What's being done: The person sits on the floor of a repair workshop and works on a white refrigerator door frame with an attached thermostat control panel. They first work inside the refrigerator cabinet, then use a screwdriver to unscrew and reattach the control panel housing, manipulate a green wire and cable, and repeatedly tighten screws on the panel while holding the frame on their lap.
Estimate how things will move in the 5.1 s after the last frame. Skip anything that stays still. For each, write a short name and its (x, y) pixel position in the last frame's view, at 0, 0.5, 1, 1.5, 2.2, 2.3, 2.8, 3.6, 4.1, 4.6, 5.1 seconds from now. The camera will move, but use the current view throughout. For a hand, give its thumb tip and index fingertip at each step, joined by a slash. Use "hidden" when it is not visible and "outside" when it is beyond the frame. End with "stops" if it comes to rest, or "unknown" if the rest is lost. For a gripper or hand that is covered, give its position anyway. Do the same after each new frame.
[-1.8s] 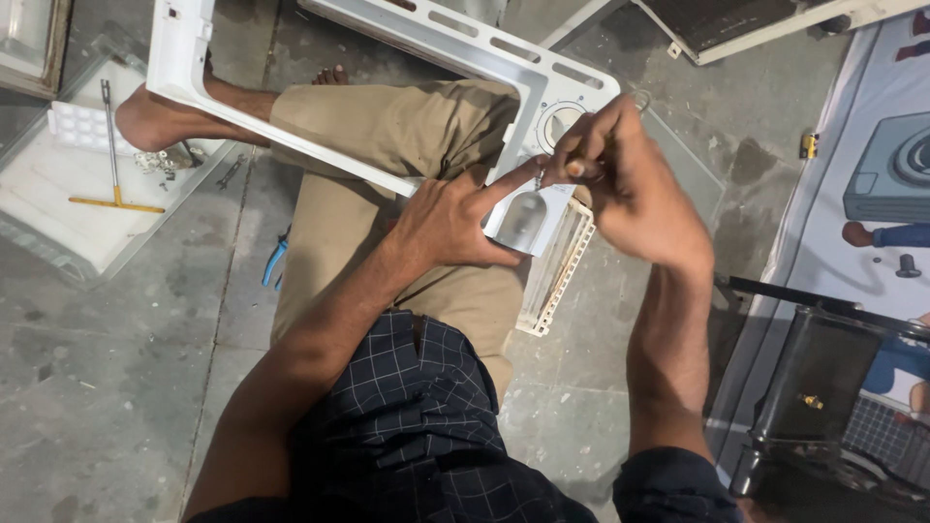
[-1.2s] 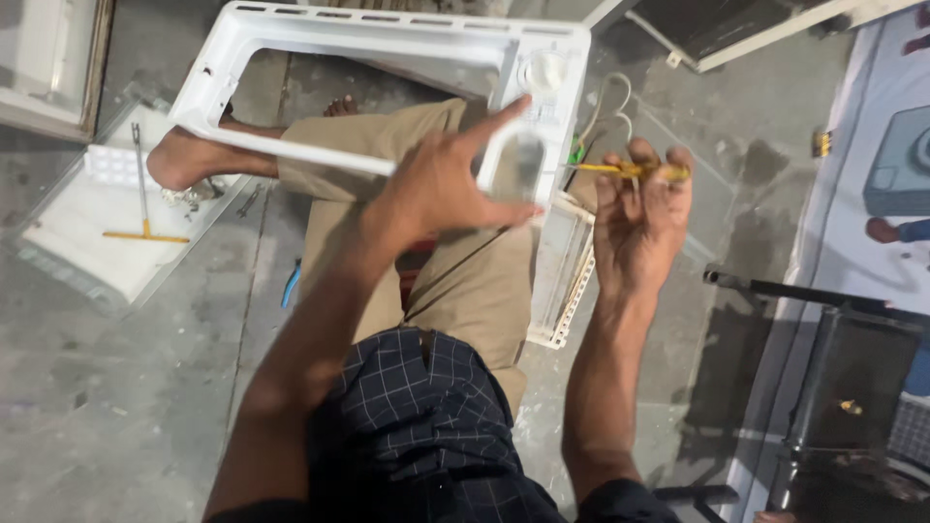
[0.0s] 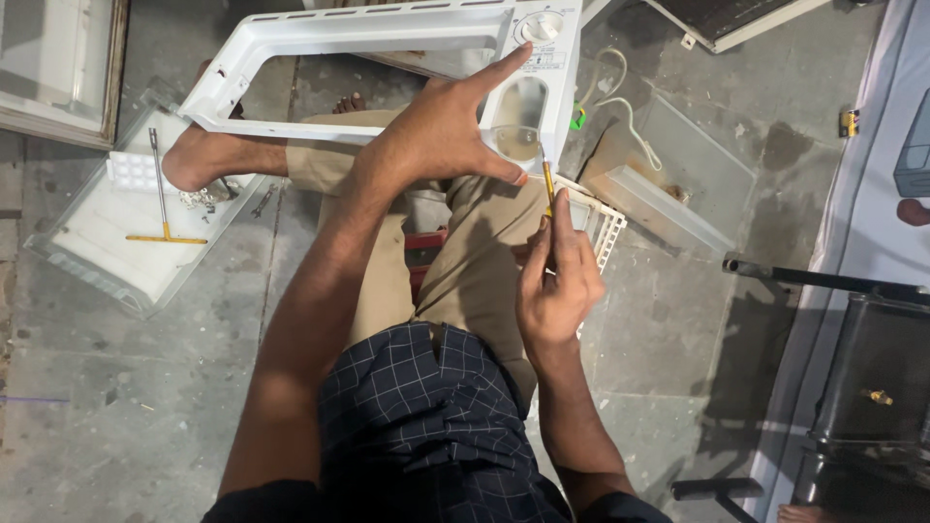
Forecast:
white plastic frame with thermostat panel: (506, 44) (507, 41) (508, 40) (505, 36) (508, 37) (506, 37) (506, 36) (491, 57) (483, 83) stops
yellow screwdriver: (551, 200) (544, 201) (540, 185) (554, 198) (563, 192) (564, 192) (555, 190) (572, 221) (556, 201) (552, 188) (540, 167)
clear plastic lamp cover: (519, 119) (522, 118) (524, 117) (525, 117) (528, 120) (528, 119) (527, 117) (526, 139) (522, 162) (521, 161) (520, 152)
left hand: (516, 182)/(526, 39) (515, 182)/(522, 44) (518, 177)/(527, 38) (520, 181)/(530, 41) (525, 183)/(534, 38) (525, 182)/(532, 39) (525, 181)/(530, 38) (519, 190)/(518, 76) (498, 196)/(507, 119) (500, 194)/(506, 119) (511, 191)/(505, 109)
right hand: (547, 228)/(566, 190) (545, 220)/(557, 187) (533, 214)/(552, 170) (539, 206)/(555, 167) (551, 208)/(562, 171) (552, 208)/(563, 171) (545, 209)/(556, 167) (573, 235)/(582, 209) (550, 205)/(568, 193) (542, 192)/(551, 169) (536, 174)/(542, 153)

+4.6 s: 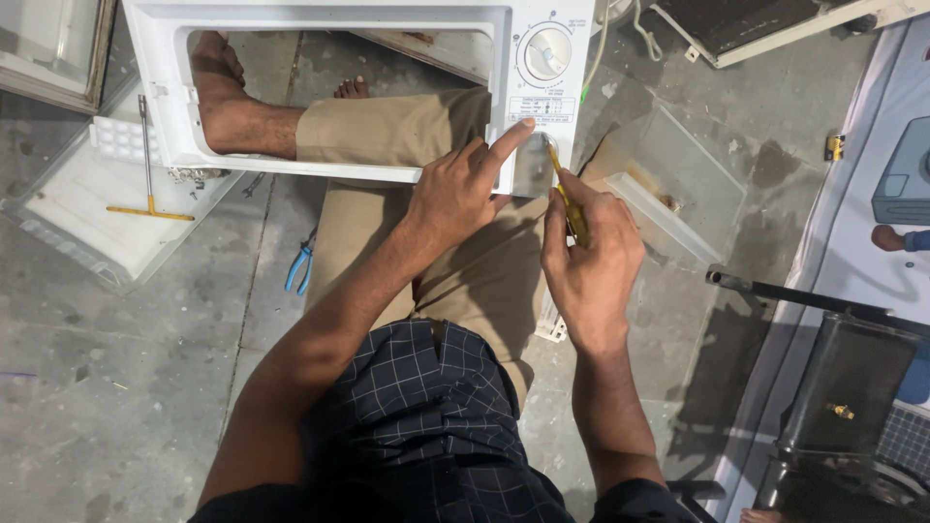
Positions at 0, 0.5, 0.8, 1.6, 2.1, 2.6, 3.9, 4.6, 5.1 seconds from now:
white plastic frame with thermostat panel: (503, 81) (507, 77) (510, 69) (508, 86) (505, 80) (510, 85) (522, 87) (524, 89) (518, 80)
yellow screwdriver: (567, 195) (556, 173) (535, 134) (574, 195) (568, 189) (571, 176) (591, 129) (565, 116) (566, 116)
left hand: (508, 194)/(524, 122) (520, 192)/(524, 111) (517, 195)/(510, 101) (541, 204)/(476, 58) (536, 165)/(481, 66) (546, 208)/(493, 80) (552, 198)/(500, 89) (545, 199)/(502, 84) (536, 199)/(494, 80)
right hand: (555, 197)/(567, 176) (551, 179)/(559, 159) (534, 150)/(537, 116) (568, 196)/(571, 166) (559, 196)/(562, 163) (564, 184)/(563, 157) (561, 132)/(567, 122) (579, 105)/(578, 86) (565, 161)/(569, 160)

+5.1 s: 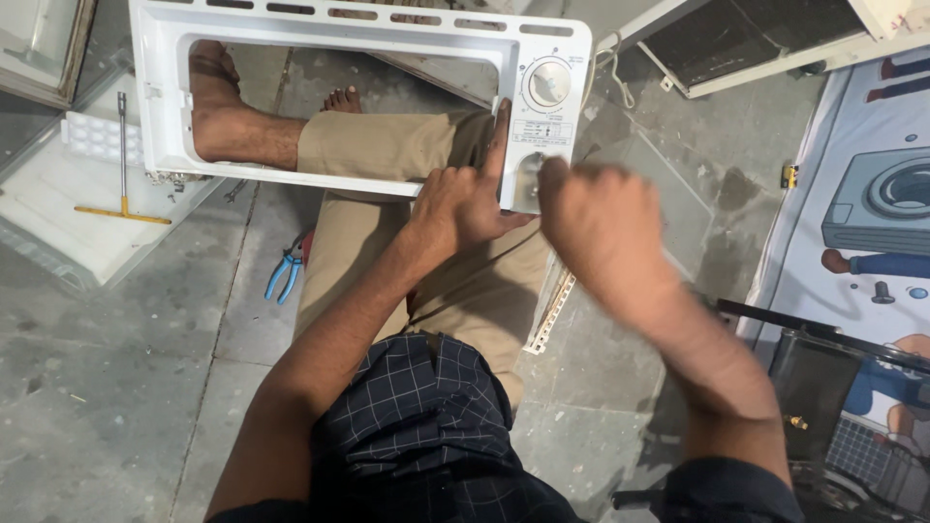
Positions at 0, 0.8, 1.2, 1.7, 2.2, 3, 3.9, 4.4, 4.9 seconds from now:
white plastic frame with thermostat panel: (516, 105) (520, 112) (521, 113) (522, 124) (522, 127) (519, 123) (509, 99) (500, 80) (492, 72)
yellow screwdriver: (562, 142) (565, 144) (557, 140) (554, 149) (552, 155) (553, 149) (561, 174) (538, 241) (520, 230)
clear plastic lamp cover: (529, 182) (537, 192) (535, 192) (534, 204) (534, 206) (532, 203) (531, 180) (524, 151) (518, 142)
left hand: (530, 218)/(494, 103) (531, 215)/(502, 115) (535, 221)/(500, 111) (532, 224)/(500, 122) (530, 228)/(502, 125) (530, 228)/(502, 120) (517, 215)/(491, 101) (509, 203)/(497, 84) (503, 195)/(487, 72)
right hand: (562, 184)/(565, 184) (561, 155)/(564, 146) (563, 137)/(564, 121) (564, 146)/(570, 126) (560, 149)/(570, 137) (566, 143)/(567, 139) (579, 186)/(569, 165) (537, 253)/(544, 231) (516, 244)/(529, 207)

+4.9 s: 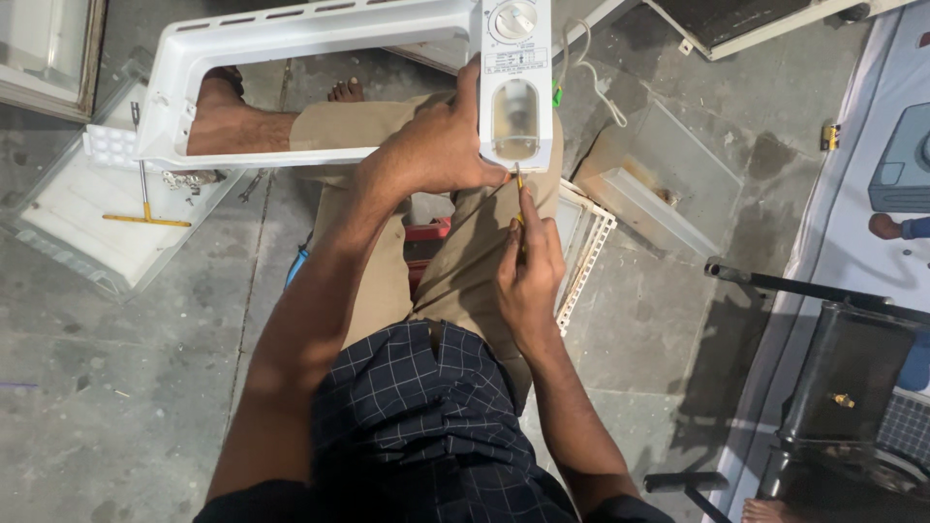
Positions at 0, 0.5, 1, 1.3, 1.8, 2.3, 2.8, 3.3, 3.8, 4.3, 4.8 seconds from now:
yellow screwdriver: (520, 212) (511, 199) (525, 205) (538, 204) (515, 195) (515, 195) (504, 195) (512, 195) stops
clear plastic lamp cover: (516, 119) (509, 110) (502, 112) (504, 112) (502, 109) (501, 117) (495, 119) (501, 120) stops
left hand: (503, 176)/(478, 47) (493, 164)/(465, 41) (495, 165)/(456, 43) (496, 164)/(461, 43) (492, 164)/(456, 40) (491, 167)/(463, 45) (486, 181)/(481, 45) (492, 179)/(473, 47) (493, 170)/(474, 53) (490, 165)/(491, 86) (491, 163)/(483, 94)
right hand: (518, 226)/(528, 187) (505, 212)/(519, 174) (524, 215)/(533, 189) (530, 211)/(542, 186) (516, 207)/(522, 179) (522, 209)/(524, 191) (504, 201)/(510, 179) (513, 205)/(519, 185) (518, 198)/(517, 180) stops

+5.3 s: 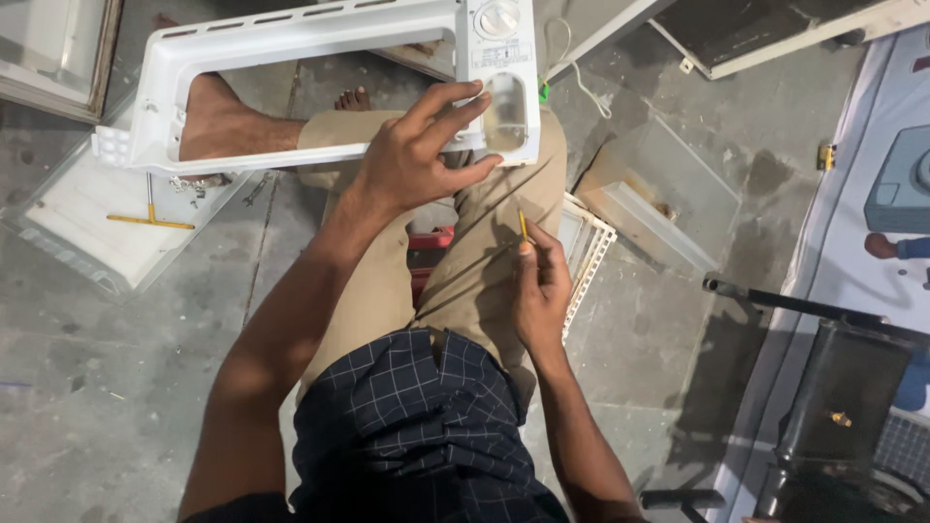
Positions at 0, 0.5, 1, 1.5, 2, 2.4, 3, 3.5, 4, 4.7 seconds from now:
white plastic frame with thermostat panel: (468, 46) (463, 49) (462, 51) (462, 49) (461, 52) (457, 53) (454, 55) (455, 57) (451, 57) (437, 59)
yellow screwdriver: (525, 232) (536, 202) (524, 193) (525, 157) (552, 176) (559, 168) (544, 164) (525, 201) (509, 194) (512, 193)
clear plastic lamp cover: (506, 113) (499, 119) (499, 122) (501, 116) (497, 118) (487, 130) (482, 131) (483, 135) (480, 133) (473, 133)
left hand: (490, 162)/(485, 102) (498, 174)/(484, 64) (501, 173)/(490, 66) (501, 164)/(488, 62) (498, 169)/(489, 66) (489, 177)/(483, 77) (481, 181)/(480, 81) (481, 184)/(480, 85) (480, 183)/(475, 84) (472, 178)/(463, 87)
right hand: (527, 243)/(528, 220) (525, 208)/(537, 180) (515, 213)/(535, 172) (520, 199)/(536, 152) (550, 186)/(538, 152) (559, 176)/(538, 153) (549, 178)/(528, 161) (523, 209)/(527, 179) (508, 216)/(519, 172) (517, 204)/(513, 159)

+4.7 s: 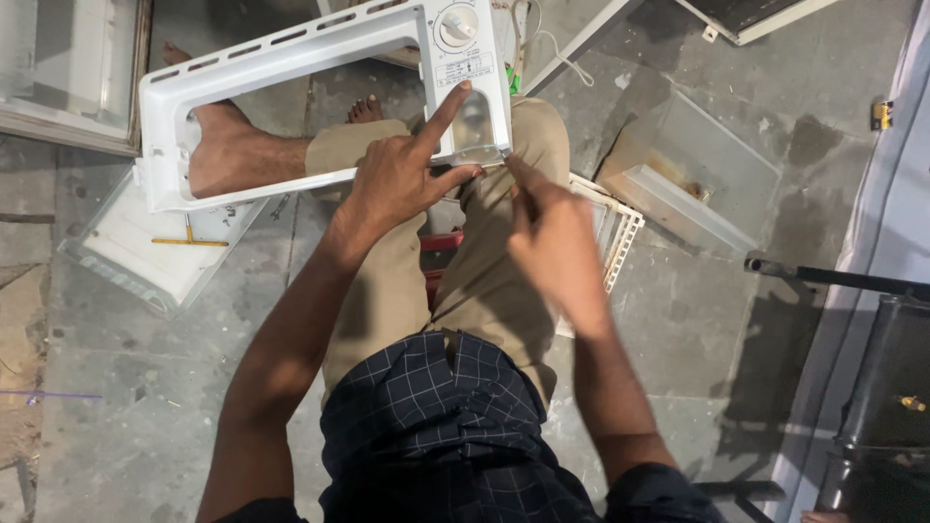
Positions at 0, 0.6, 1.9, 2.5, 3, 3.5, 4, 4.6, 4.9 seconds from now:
white plastic frame with thermostat panel: (430, 61) (429, 66) (427, 60) (422, 60) (420, 74) (422, 78) (414, 72) (409, 71) (402, 70)
yellow screwdriver: (514, 189) (536, 164) (503, 193) (528, 165) (523, 186) (510, 216) (496, 202) (468, 199) (572, 236)
clear plastic lamp cover: (474, 131) (469, 138) (469, 129) (460, 139) (459, 149) (459, 153) (455, 144) hidden hidden
left hand: (477, 176)/(459, 86) (468, 183)/(462, 91) (470, 176)/(453, 83) (468, 184)/(452, 88) (458, 192)/(454, 103) (457, 191)/(454, 107) (453, 186)/(446, 98) (450, 184)/(452, 106) (446, 183)/(443, 106)
right hand: (521, 199)/(513, 154) (544, 172)/(520, 155) (500, 201)/(509, 162) (528, 176)/(506, 157) (526, 193)/(509, 173) (509, 219)/(508, 191) (499, 210)/(500, 176) (478, 200)/(468, 197) (566, 240)/(555, 221)

